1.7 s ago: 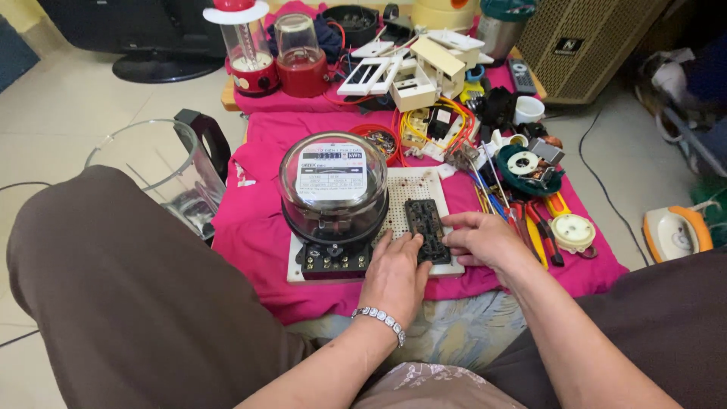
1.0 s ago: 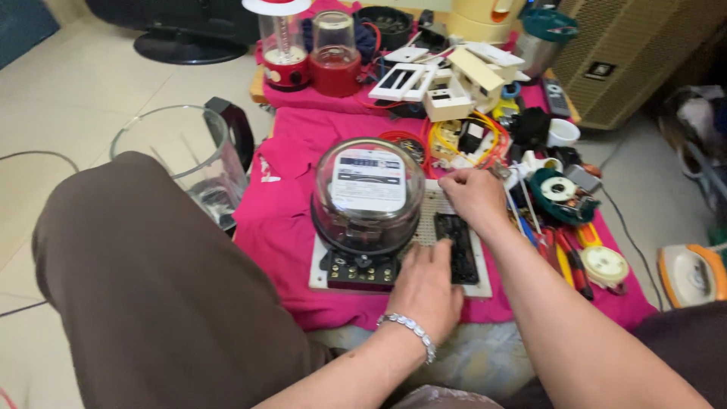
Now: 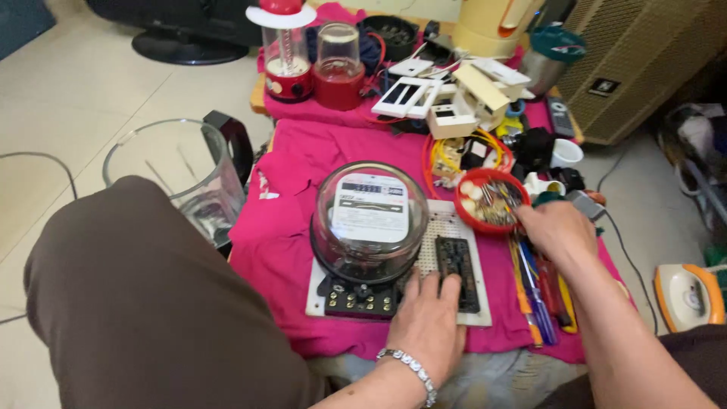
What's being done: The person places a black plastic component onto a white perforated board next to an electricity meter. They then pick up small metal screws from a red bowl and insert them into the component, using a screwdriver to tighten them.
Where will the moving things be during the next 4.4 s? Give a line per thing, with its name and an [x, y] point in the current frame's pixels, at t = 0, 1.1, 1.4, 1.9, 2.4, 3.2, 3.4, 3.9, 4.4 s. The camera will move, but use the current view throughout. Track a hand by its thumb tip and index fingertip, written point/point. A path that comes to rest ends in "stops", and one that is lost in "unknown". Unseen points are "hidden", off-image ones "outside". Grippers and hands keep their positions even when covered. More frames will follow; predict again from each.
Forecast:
red bowl of screws: [492, 201] [491, 222] [491, 222] [491, 222] [491, 222] [491, 222] [491, 222] [495, 224] [489, 213]
small metal screw: hidden hidden hidden hidden [514, 279] [484, 291] [482, 289] hidden hidden
left hand: [453, 323]/[452, 286] [470, 331]/[472, 283] [466, 329]/[471, 285] [465, 331]/[471, 287] [469, 331]/[462, 283] [463, 321]/[463, 293] stops
right hand: [522, 212]/[528, 229] [509, 222]/[511, 223] [494, 224]/[496, 220] [514, 227]/[509, 225] [521, 290]/[517, 272] [492, 301]/[489, 290] [492, 299]/[490, 288] [515, 237]/[506, 261] [507, 236]/[501, 250]

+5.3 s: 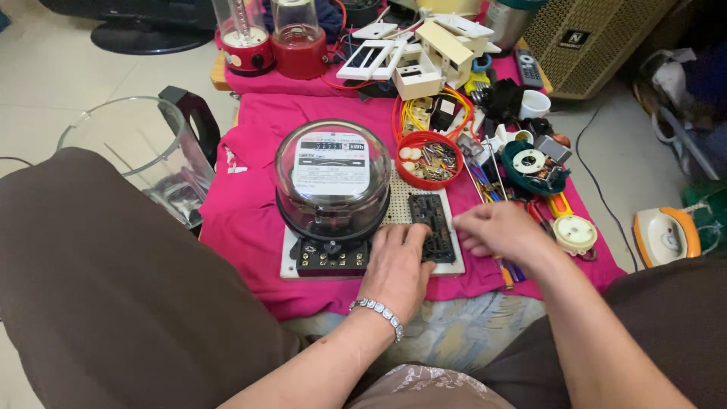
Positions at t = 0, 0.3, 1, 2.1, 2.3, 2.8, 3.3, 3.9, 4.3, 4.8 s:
right hand: [460, 219]/[461, 225] [458, 237]/[457, 231] [457, 237]/[457, 229] [456, 236]/[457, 228] [457, 237]/[457, 228] [452, 241]/[449, 232] [438, 260]/[436, 255] [431, 260]/[438, 258] [429, 256]/[438, 257] [437, 256]/[439, 254]

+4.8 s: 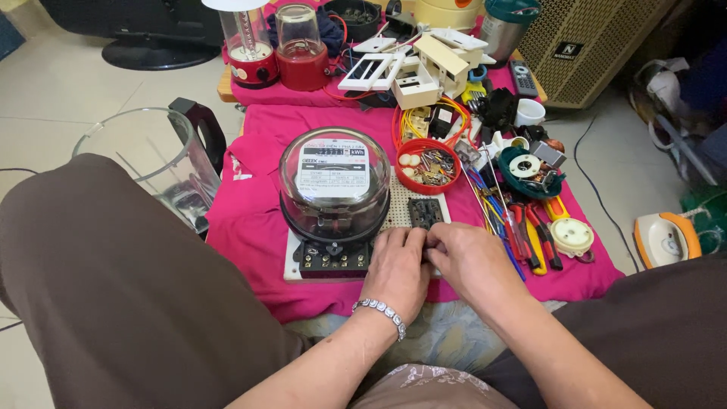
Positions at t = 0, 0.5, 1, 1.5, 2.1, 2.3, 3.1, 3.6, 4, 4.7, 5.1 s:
right hand: [433, 257]/[435, 255] [429, 251]/[432, 253] [433, 254]/[439, 250] [431, 255]/[434, 250] [428, 254]/[436, 254] [423, 253]/[438, 253] [426, 246]/[433, 250] [431, 242]/[438, 256] [453, 231]/[469, 251] [451, 241]/[461, 255] [448, 237]/[465, 258]

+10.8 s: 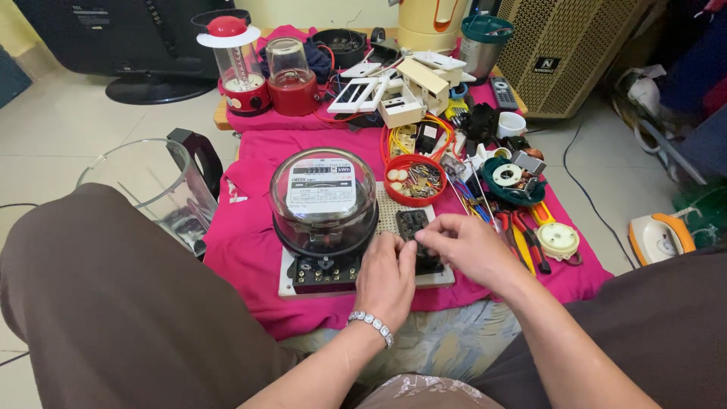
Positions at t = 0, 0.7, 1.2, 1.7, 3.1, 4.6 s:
red bowl of screws: [415, 180] [415, 180] [415, 180] [410, 182] [474, 228] [477, 223]
left hand: [411, 243]/[403, 254] [409, 243]/[405, 246] [427, 266]/[418, 233] [425, 264]/[416, 232] [427, 282]/[425, 241] [421, 284]/[421, 240]
right hand: [426, 239]/[424, 244] [438, 238]/[438, 229] [454, 208]/[459, 205] [450, 177]/[450, 174] [511, 223]/[514, 222] [513, 212]/[521, 222]

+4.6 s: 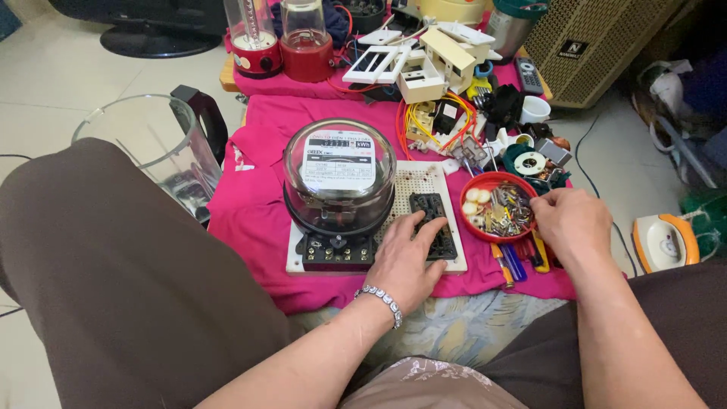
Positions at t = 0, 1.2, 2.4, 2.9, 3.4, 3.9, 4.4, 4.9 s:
red bowl of screws: [500, 207] [493, 211] [471, 200] [459, 170] [445, 165] [488, 180] [503, 213] [499, 213]
black rectangular plastic component: [434, 225] [434, 224] [433, 227] [438, 230] [440, 226] [440, 225] [448, 207] [448, 207]
left hand: [437, 265]/[441, 220] [437, 265]/[441, 220] [441, 262]/[441, 223] [442, 266]/[444, 229] [438, 259]/[448, 231] [442, 262]/[450, 229] [468, 261]/[487, 225] [448, 231]/[463, 204]
right hand: [538, 198]/[543, 209] [522, 192]/[532, 194] [488, 222]/[495, 222] [482, 190]/[481, 187] [467, 178]/[467, 178] [518, 195]/[515, 191] [531, 214]/[532, 211] [529, 197]/[539, 188]

